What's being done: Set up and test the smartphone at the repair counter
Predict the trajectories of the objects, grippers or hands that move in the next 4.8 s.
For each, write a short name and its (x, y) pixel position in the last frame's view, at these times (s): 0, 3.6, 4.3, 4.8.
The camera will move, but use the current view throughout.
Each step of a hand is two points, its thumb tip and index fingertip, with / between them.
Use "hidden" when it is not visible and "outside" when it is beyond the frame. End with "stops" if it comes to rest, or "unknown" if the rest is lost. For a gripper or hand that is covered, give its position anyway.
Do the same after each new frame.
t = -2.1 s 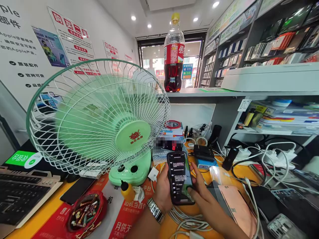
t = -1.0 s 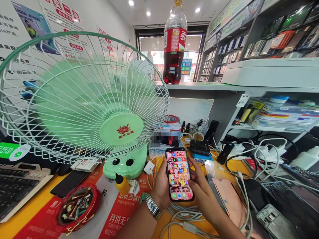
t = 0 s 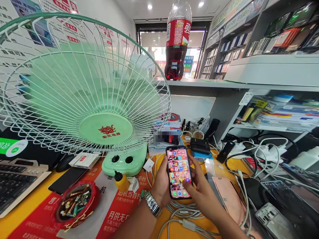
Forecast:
black smartphone: (179, 173) hidden outside (163, 208)

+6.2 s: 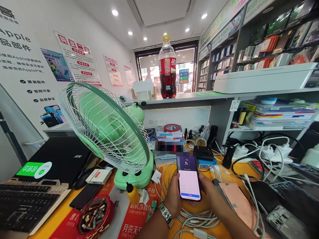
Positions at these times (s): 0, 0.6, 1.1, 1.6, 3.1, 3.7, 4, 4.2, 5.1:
left hand: (180, 172)/(187, 169) (178, 170)/(193, 173) (179, 171)/(193, 174) (179, 170)/(194, 172) (177, 169)/(192, 173) (174, 168)/(190, 171) stops
right hand: (197, 172)/(186, 175) (204, 171)/(185, 171) (197, 172)/(192, 179) (198, 173)/(191, 177) (204, 154)/(196, 161) (188, 174)/(185, 172) (195, 170)/(190, 176) (195, 170)/(192, 178) (194, 171)/(192, 179)

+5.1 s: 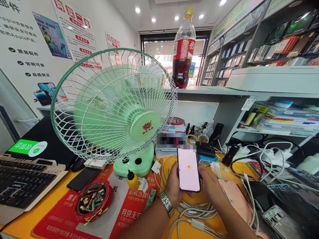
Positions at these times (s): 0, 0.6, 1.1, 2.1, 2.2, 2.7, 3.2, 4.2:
right hand: (198, 166)/(194, 174) (195, 171)/(194, 165) (197, 173)/(191, 163) (196, 185)/(189, 165) (195, 188)/(189, 166) (192, 187)/(189, 165) (191, 184)/(188, 165) (181, 184)/(196, 159)

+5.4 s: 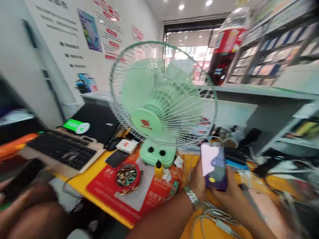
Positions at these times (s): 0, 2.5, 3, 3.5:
black smartphone: (213, 165) hidden (230, 182) (230, 183)

